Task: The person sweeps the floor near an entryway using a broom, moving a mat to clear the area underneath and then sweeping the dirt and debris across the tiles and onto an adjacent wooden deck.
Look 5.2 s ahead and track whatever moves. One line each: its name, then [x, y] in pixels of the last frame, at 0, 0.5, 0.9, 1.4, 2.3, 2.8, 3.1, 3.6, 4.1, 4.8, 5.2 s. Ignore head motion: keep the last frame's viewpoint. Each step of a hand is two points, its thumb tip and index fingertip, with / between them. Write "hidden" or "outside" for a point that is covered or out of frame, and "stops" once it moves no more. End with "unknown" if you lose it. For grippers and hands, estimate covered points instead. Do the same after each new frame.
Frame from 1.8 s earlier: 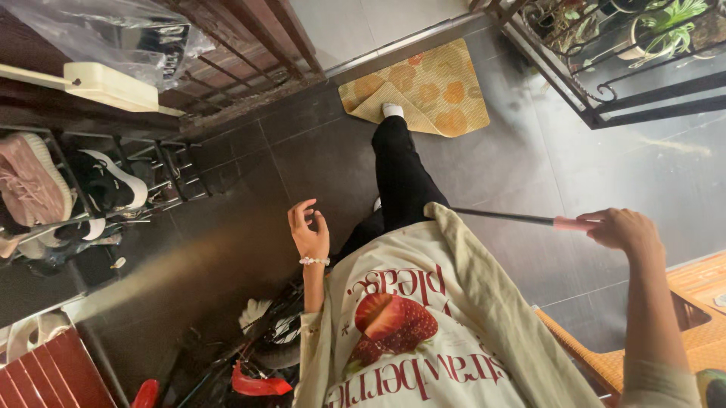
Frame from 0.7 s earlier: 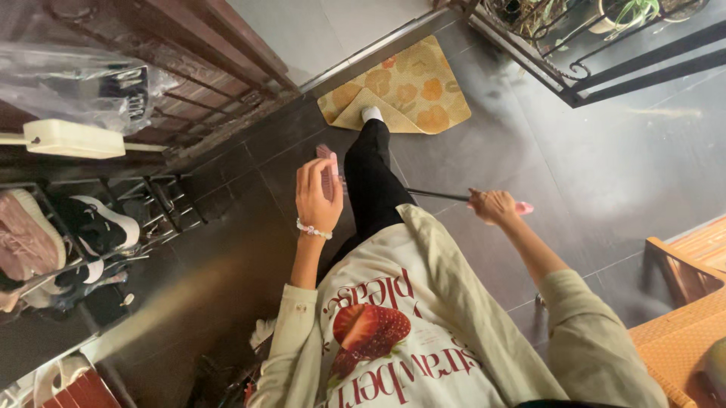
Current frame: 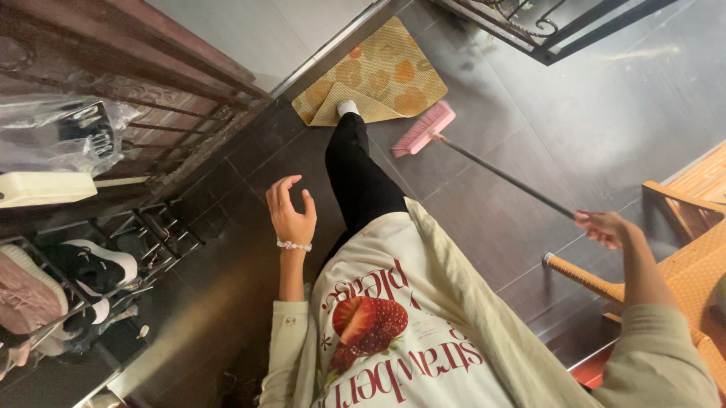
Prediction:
pink broom with metal handle: [493, 170] [487, 151] [454, 187] [478, 183] [405, 156] [423, 143] [444, 132] [541, 129] [578, 133] [445, 138] [576, 97]
yellow floral doormat: [372, 79] [372, 79] [372, 79] [372, 79] [346, 53] [378, 51] [400, 45] stops
left hand: [306, 191]/[299, 176] [365, 168]/[350, 127] [344, 180]/[314, 148] [319, 230]/[288, 212] [314, 220]/[293, 201] [378, 158]/[361, 136] [384, 143]/[367, 123] [408, 126]/[390, 105] [380, 139]/[361, 121] [371, 141]/[354, 120] [389, 128]/[374, 105]
right hand: [572, 217]/[570, 213] [553, 190]/[546, 187] [535, 185]/[530, 187] [547, 233]/[550, 230] [452, 220]/[456, 213] [473, 194]/[472, 189] [489, 184]/[490, 176] [611, 170]/[618, 167] [668, 185]/[670, 186] [523, 149]/[522, 142] [626, 142]/[633, 150]

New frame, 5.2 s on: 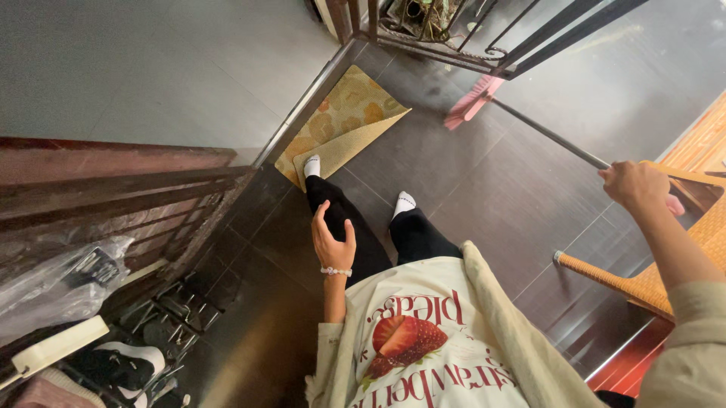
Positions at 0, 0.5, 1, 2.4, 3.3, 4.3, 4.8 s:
pink broom with metal handle: [542, 129] [451, 208] [469, 190] [563, 196] [354, 182] [510, 151] [480, 175]
left hand: [347, 219]/[327, 201] [352, 222]/[331, 207] [373, 222]/[356, 205] [412, 213]/[403, 193] [326, 254]/[310, 243] [331, 239]/[316, 224] [358, 237]/[343, 222]
right hand: [604, 170]/[615, 175] [540, 224]/[533, 216] [553, 196]/[547, 183] [628, 238]/[642, 245] [422, 192]/[435, 194] [598, 176]/[609, 177] [570, 159]/[577, 160]

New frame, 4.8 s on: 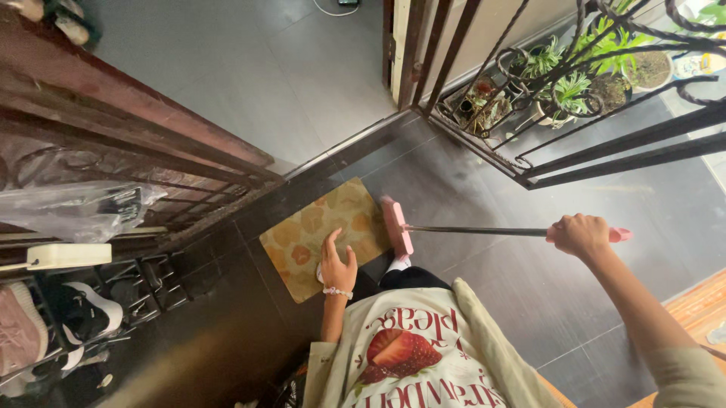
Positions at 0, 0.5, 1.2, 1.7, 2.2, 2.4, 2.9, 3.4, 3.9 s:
pink broom with metal handle: [471, 230] [554, 245] [509, 267] [518, 262] [556, 289] [543, 316] [472, 323] [625, 257] [567, 337]
left hand: [348, 246]/[338, 228] [390, 230]/[387, 212] [405, 249]/[404, 232] [453, 245]/[457, 227] [469, 253]/[478, 236] [483, 256]/[497, 240] [516, 280]/[535, 271] [592, 276]/[613, 267] [642, 307]/[654, 302]
right hand: [553, 235]/[559, 237] [601, 289]/[607, 292] [589, 322]/[591, 322] [560, 314]/[546, 313] [547, 336]/[540, 335] [516, 396]/[521, 381] [435, 404]/[433, 398] [592, 290]/[578, 288] outside/[537, 407]

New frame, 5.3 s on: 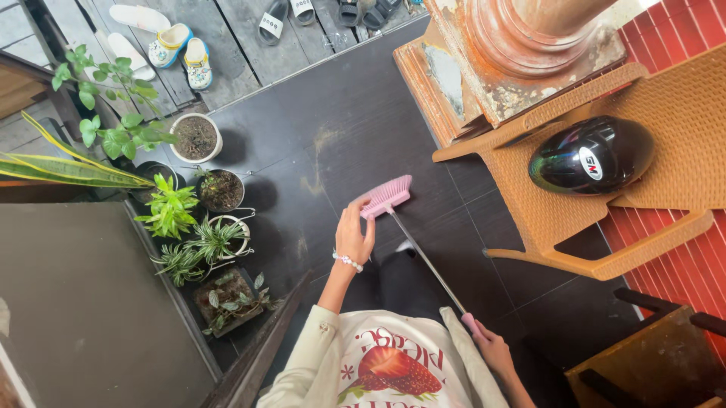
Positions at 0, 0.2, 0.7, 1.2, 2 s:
pink broom with metal handle: [422, 256] [404, 189] [368, 56] [420, 83] [403, 24]
left hand: [370, 217]/[367, 202] [364, 185]/[361, 170] [311, 143]/[303, 132] [372, 60]/[368, 46] [376, 53]/[359, 51]
right hand: [471, 327]/[473, 311] [448, 252]/[449, 236] [428, 113]/[425, 102] [464, 134]/[464, 126] [436, 6]/[439, 8]

